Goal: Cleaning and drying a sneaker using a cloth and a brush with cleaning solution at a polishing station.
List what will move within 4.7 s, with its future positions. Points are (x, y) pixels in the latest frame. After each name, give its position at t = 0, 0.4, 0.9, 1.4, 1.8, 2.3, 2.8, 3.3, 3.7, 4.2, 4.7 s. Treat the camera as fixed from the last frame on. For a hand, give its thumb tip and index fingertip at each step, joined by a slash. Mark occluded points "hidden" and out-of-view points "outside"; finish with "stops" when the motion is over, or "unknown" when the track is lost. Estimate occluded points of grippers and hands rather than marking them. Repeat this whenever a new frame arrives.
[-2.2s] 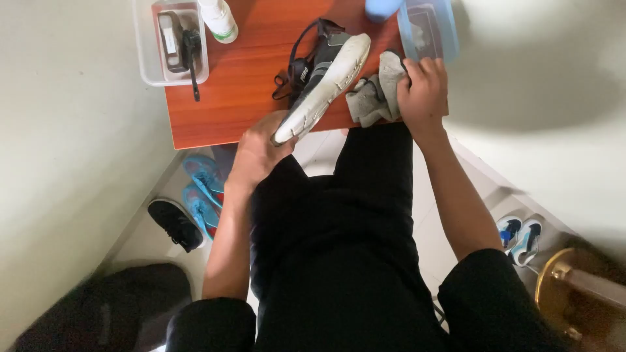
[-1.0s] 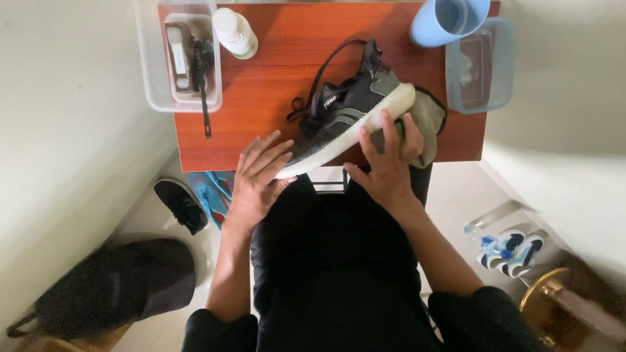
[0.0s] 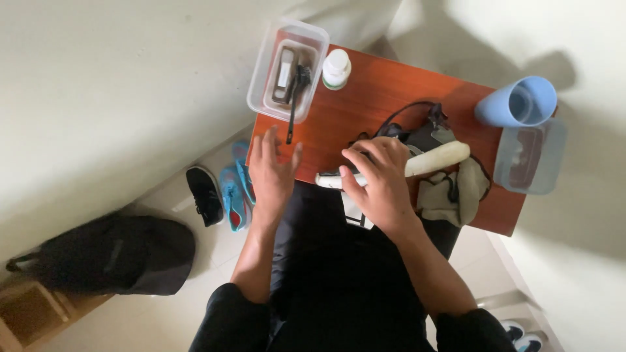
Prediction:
thin black long-handled brush: (295, 104) (302, 113) (333, 110) (477, 157) (536, 175) (508, 172) (542, 188) (457, 180) (461, 177) (452, 178) (455, 170)
left hand: (298, 141)/(278, 129) (302, 149)/(296, 139) (345, 175)/(341, 171) (462, 194)/(466, 187) (529, 206)/(543, 193) (509, 209)/(527, 198) (492, 208)/(508, 197) (387, 191)/(380, 163) (385, 193)/(385, 164) stops
right hand: (340, 169)/(342, 154) (298, 153)/(306, 132) (327, 142)/(336, 112) (496, 183)/(499, 166) (551, 197)/(554, 188) (534, 190)/(528, 182) (558, 200)/(547, 185) (484, 187)/(475, 173) (454, 173)/(488, 181) (438, 166)/(471, 179) (427, 166)/(448, 180)

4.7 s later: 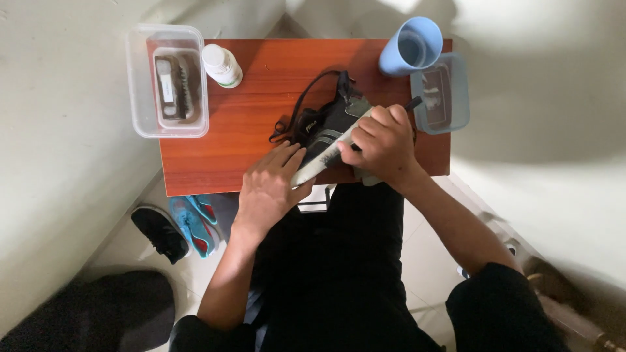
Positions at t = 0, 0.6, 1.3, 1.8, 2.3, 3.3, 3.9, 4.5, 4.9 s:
thin black long-handled brush: (373, 131) (397, 118) (387, 124) (373, 129) (397, 119) (385, 137) (410, 123) (400, 131) (405, 131)
left hand: (314, 178)/(306, 151) (314, 179)/(306, 151) (313, 177)/(305, 149) (314, 178)/(304, 150) (315, 179)/(307, 153) (316, 188)/(313, 162) stops
right hand: (339, 140)/(365, 146) (360, 122)/(385, 129) (352, 127)/(376, 135) (342, 131)/(363, 144) (369, 115)/(387, 132) (349, 133)/(369, 151) (382, 116)/(398, 136) (366, 125)/(387, 142) (372, 125)/(389, 140)

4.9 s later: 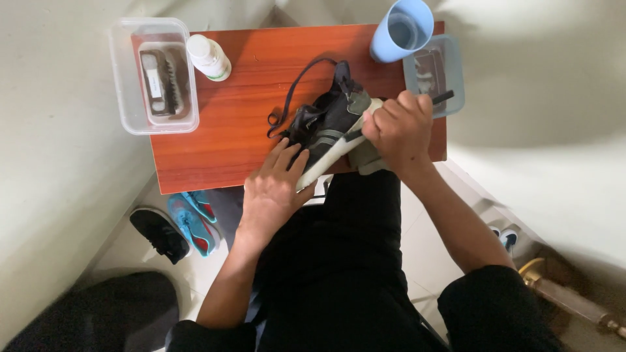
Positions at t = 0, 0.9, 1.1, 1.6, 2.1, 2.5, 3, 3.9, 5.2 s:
thin black long-handled brush: (399, 116) (400, 110) (394, 110) (395, 107) (383, 114) (393, 108) (397, 113) (383, 128) (373, 127)
left hand: (314, 181)/(309, 155) (309, 166)/(305, 136) (307, 165)/(303, 135) (307, 165)/(302, 135) (308, 165)/(303, 135) (305, 166)/(300, 137) (313, 165)/(305, 141) (313, 177)/(303, 156) (309, 174)/(299, 153)
right hand: (365, 111)/(383, 126) (372, 99)/(387, 119) (363, 104)/(377, 121) (368, 99)/(380, 115) (356, 106)/(367, 123) (367, 100)/(376, 115) (371, 105)/(381, 121) (355, 120)/(366, 135) (346, 119)/(359, 141)

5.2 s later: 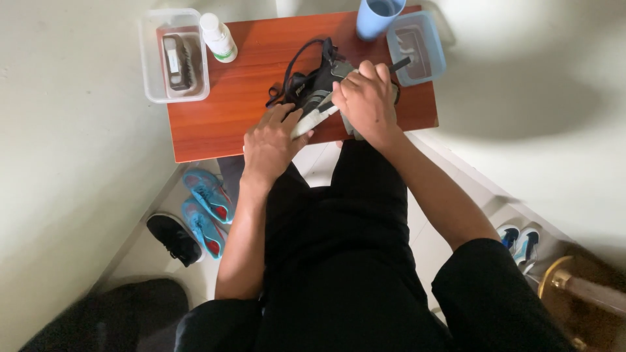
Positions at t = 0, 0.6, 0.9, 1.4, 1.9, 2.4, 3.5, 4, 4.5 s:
thin black long-handled brush: (365, 85) (393, 73) (366, 91) (375, 89) (365, 94) (365, 89) (355, 96) (368, 94) (377, 86)
right hand: (340, 80)/(353, 99) (370, 65)/(378, 80) (347, 85)/(355, 104) (356, 80)/(360, 92) (344, 86)/(353, 103) (344, 81)/(353, 102) (328, 90)/(341, 104) (345, 87)/(355, 106) (352, 78)/(363, 98)

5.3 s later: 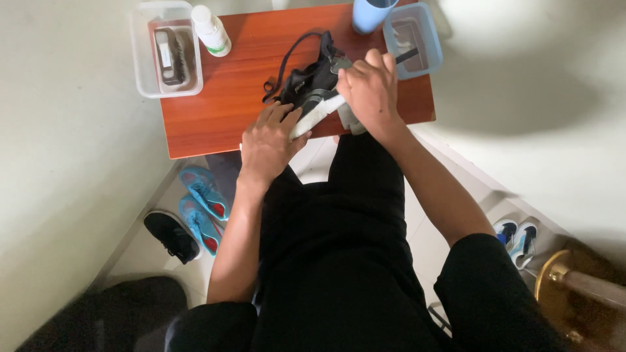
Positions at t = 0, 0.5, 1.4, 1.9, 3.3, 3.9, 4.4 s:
thin black long-handled brush: (371, 73) (374, 74) (377, 72) (390, 72) (392, 66) (347, 88) (358, 84)
right hand: (342, 68)/(357, 86) (346, 68)/(360, 86) (351, 64)/(363, 84) (372, 63)/(379, 87) (370, 55)/(380, 76) (321, 82)/(334, 98) (333, 79)/(345, 96)

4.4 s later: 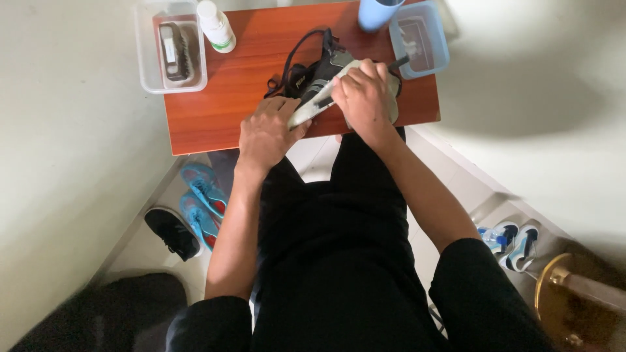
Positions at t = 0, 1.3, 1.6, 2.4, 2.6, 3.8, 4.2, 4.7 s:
thin black long-handled brush: (363, 82) (349, 86) (392, 64) (389, 65) (389, 68) (367, 90) (372, 85) (384, 76)
right hand: (338, 76)/(350, 94) (319, 85)/(335, 102) (366, 55)/(376, 71) (360, 58)/(370, 76) (361, 58)/(371, 78) (341, 81)/(351, 99) (352, 76)/(360, 94) (372, 70)/(371, 88)

